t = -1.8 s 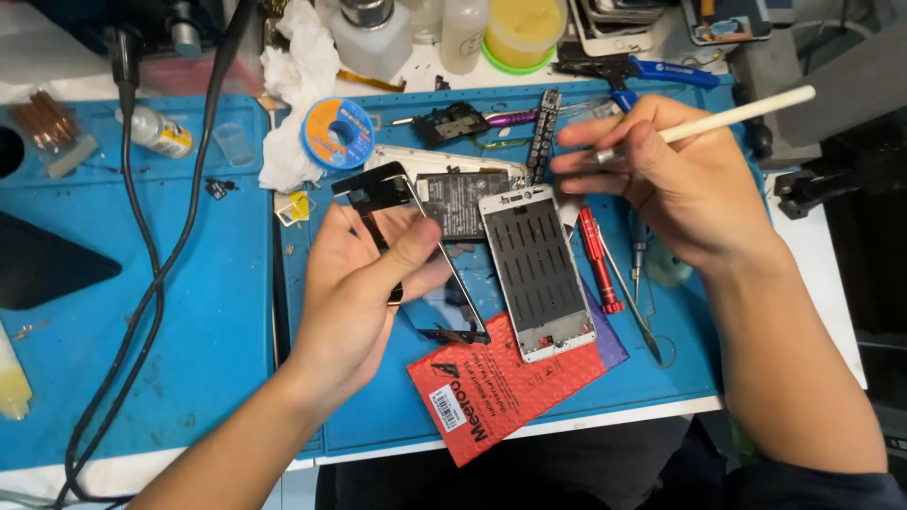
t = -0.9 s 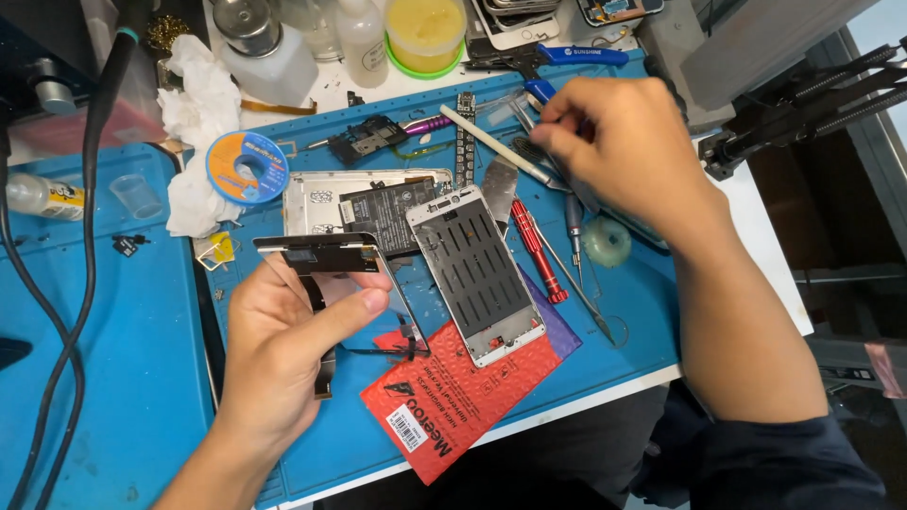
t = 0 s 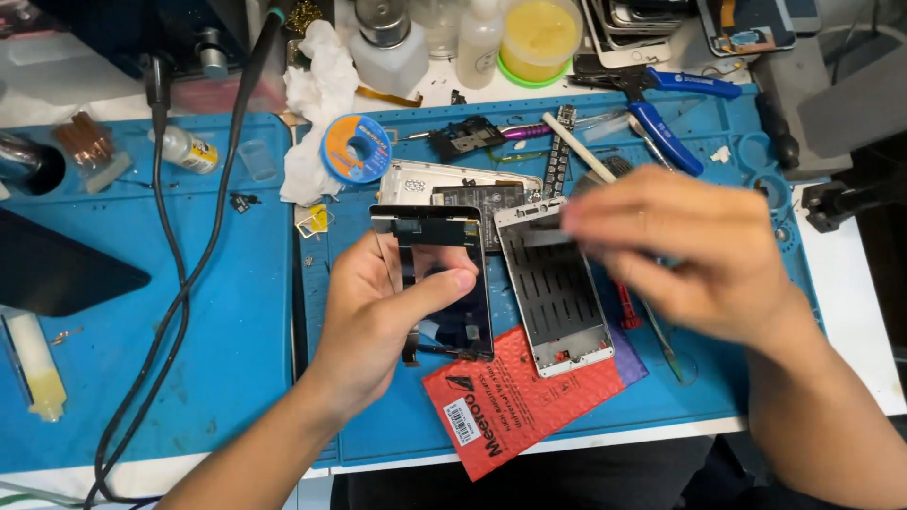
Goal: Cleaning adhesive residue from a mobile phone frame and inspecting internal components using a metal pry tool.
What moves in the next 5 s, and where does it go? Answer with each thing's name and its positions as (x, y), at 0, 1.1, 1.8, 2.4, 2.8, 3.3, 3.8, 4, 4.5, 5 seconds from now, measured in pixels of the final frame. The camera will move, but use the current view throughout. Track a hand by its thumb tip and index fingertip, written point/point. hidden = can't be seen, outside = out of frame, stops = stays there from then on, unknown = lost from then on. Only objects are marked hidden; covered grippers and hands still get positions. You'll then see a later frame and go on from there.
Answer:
black phone display panel: (437, 283) (422, 276) (438, 284) (436, 285) (440, 285) (454, 273) (465, 278) (463, 277) (465, 268) (468, 270)
straight metal tweezers: (581, 238) (510, 273) (516, 289) (516, 312) (546, 280) (542, 288) (534, 300) (531, 300) (542, 299) (616, 253)
left hand: (469, 276)/(458, 261) (457, 266)/(449, 261) (473, 283)/(458, 278) (470, 286)/(456, 271) (471, 273)/(462, 259) (473, 285)/(498, 275) (495, 300)/(498, 294) (500, 305)/(495, 287) (483, 303)/(485, 294) (475, 309)/(479, 311)
right hand: (595, 245)/(569, 233) (549, 288)/(520, 271) (554, 280)/(524, 269) (566, 295)/(529, 299) (535, 297)/(523, 289) (533, 301)/(515, 292) (531, 311)/(514, 287) (529, 309)/(511, 290) (527, 307)/(528, 304) (587, 252)/(628, 286)

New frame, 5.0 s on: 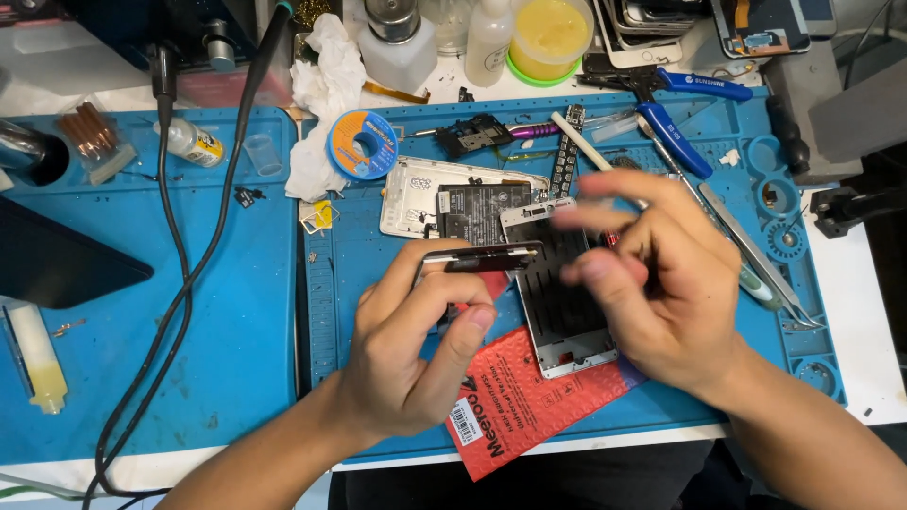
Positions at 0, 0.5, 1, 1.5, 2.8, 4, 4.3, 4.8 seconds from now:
black phone display panel: (473, 269) (483, 284) (496, 282) (511, 273) (504, 271) (513, 271) stops
straight metal tweezers: (624, 255) (626, 278) (653, 240) (672, 231) (658, 253) (683, 277) (671, 276) (668, 280)
left hand: (480, 309)/(484, 311) (458, 293)/(472, 289) (367, 208)/(382, 239) (469, 258)/(463, 245) (445, 248)/(453, 255) (392, 225)/(412, 241) (405, 230)/(410, 298) (477, 269)/(455, 211)
right hand: (594, 253)/(634, 288) (542, 301)/(618, 310) (567, 271)/(641, 280) (580, 258)/(651, 276) (568, 272)/(634, 294) (586, 274)/(649, 310) (580, 269)/(639, 308) (577, 269)/(636, 307)

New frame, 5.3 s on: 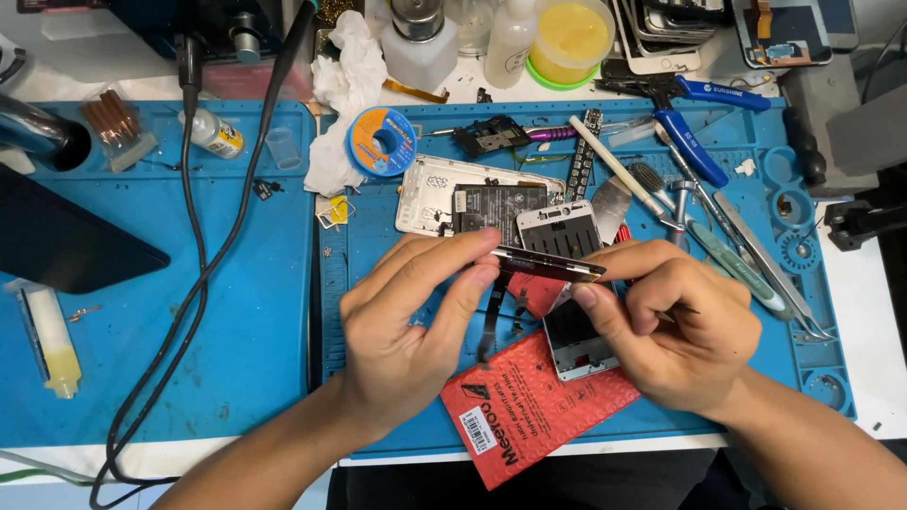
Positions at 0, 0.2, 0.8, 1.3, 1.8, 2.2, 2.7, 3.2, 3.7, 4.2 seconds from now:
black phone display panel: (541, 272) (541, 272) (538, 278) (520, 279) (516, 281) (519, 285) (496, 312) (482, 323) (481, 310) (482, 309)
straight metal tweezers: (669, 317) (672, 316) hidden hidden (669, 303) (672, 298) (647, 299) (622, 270) (568, 275) (569, 295)
left hand: (487, 268)/(486, 238) (458, 260)/(486, 232) (487, 269)/(495, 246) (532, 304)/(521, 252) (521, 294)/(520, 266) (525, 304)/(509, 275) (531, 316)/(533, 293) (508, 289)/(496, 292) (509, 294)/(510, 277) (515, 315)/(514, 296)
right hand: (588, 292)/(644, 332) (590, 292)/(646, 333) (582, 300)/(643, 339) (584, 294)/(641, 327) (590, 300)/(642, 326) (587, 302)/(641, 322) (573, 310)/(625, 320) (645, 265)/(579, 245) (580, 282)/(568, 246) (607, 296)/(570, 262)

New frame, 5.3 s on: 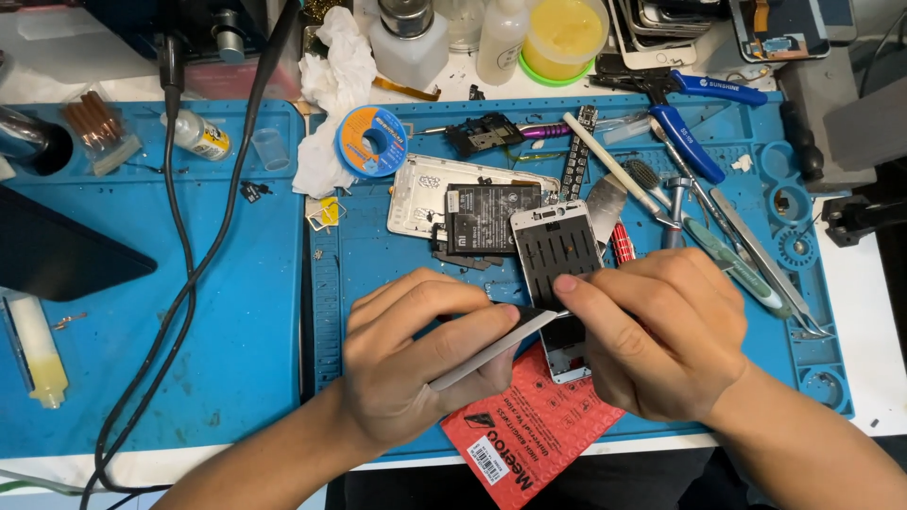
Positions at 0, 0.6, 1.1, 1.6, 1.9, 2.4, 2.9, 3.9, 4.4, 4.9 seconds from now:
black phone display panel: (489, 350) (486, 334) (483, 326) (477, 321) (474, 320) (476, 319) (478, 319) (478, 323) (469, 338) (466, 331)
straight metal tweezers: (567, 312) (562, 305) (564, 303) (572, 296) (576, 300) (565, 293) (562, 291) (574, 290) (592, 277) (560, 297)
left hand: (515, 344)/(512, 316) (515, 332)/(510, 312) (513, 326)/(510, 310) (510, 323)/(508, 304) (510, 317)/(507, 305) (510, 319)/(508, 307) (511, 317)/(510, 302) (513, 324)/(510, 312) (496, 301)/(496, 298) (494, 297)/(491, 291)
right hand: (612, 309)/(562, 283) (606, 313)/(555, 291) (595, 313)/(556, 296) (604, 301)/(562, 278) (626, 304)/(576, 268) (621, 303)/(564, 265) (609, 302)/(564, 267) (605, 305)/(571, 281) (606, 293)/(572, 257) (584, 301)/(555, 269)

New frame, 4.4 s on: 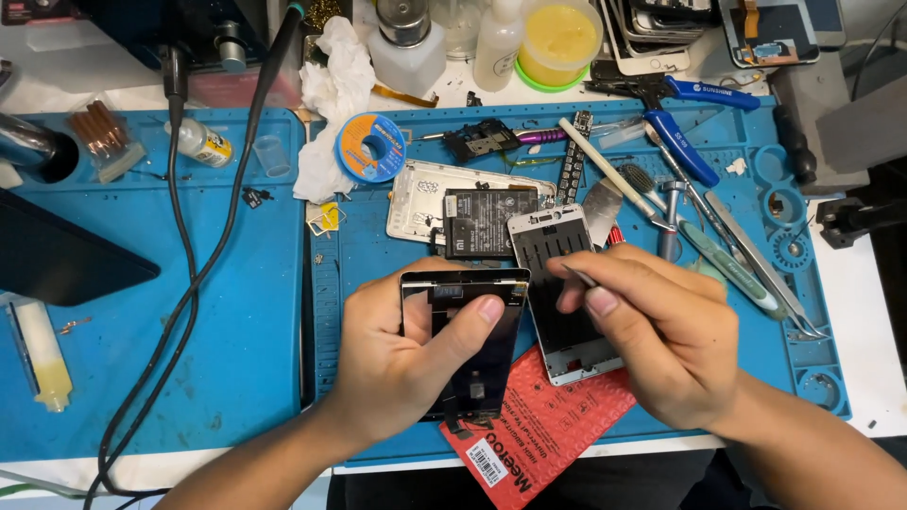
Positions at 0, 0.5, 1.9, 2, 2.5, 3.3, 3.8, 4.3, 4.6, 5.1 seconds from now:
straight metal tweezers: (585, 279) (554, 299) (535, 284) (532, 282) (531, 286) (536, 297) (543, 296) (545, 297) (550, 290) (551, 288)
left hand: (491, 303)/(492, 301) (489, 299)/(487, 294) (495, 300)/(489, 301) (495, 298)/(492, 297) (496, 305)/(507, 283) (509, 322)/(511, 290) (512, 321)/(517, 295) (514, 323)/(516, 286) (519, 322)/(518, 284) (503, 301)/(504, 288)
right hand: (599, 295)/(566, 260) (578, 303)/(549, 272) (568, 295)/(540, 270) (570, 297)/(541, 271) (575, 304)/(540, 276) (558, 312)/(539, 276) (557, 303)/(543, 275) (557, 303)/(543, 274) (558, 293)/(555, 273) (560, 291)/(557, 272)

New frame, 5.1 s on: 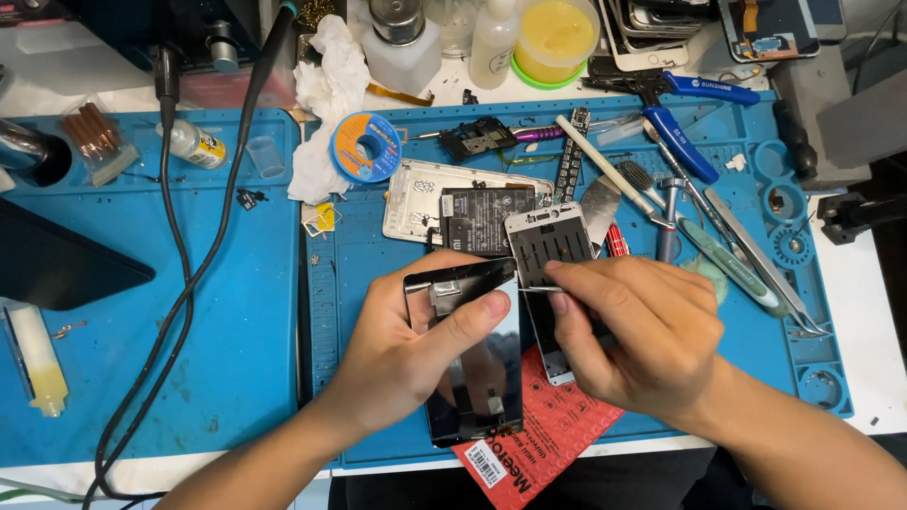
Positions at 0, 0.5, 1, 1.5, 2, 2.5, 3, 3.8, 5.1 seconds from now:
black phone display panel: (468, 351) (468, 356) (468, 358) (458, 351) (459, 347) (457, 343) (451, 332) (447, 330) (471, 323)
straight metal tweezers: (548, 289) (549, 287) (550, 285) (545, 285) (527, 301) (522, 299) (535, 301) (580, 279) (537, 296)
left hand: (500, 303)/(502, 290) (500, 304)/(516, 285) (499, 307)/(508, 300) (483, 281)/(499, 274) (489, 284)/(490, 277) (493, 295)/(482, 285) (484, 289)/(478, 278) (488, 291)/(478, 287) (506, 324)/(499, 292)
right hand: (557, 292)/(554, 273) (556, 289)/(554, 270) (556, 288)/(556, 265) (553, 289)/(552, 273) (541, 308)/(533, 284) (529, 304)/(523, 285) (540, 299)/(536, 286) (558, 291)/(568, 244) (560, 295)/(539, 273)

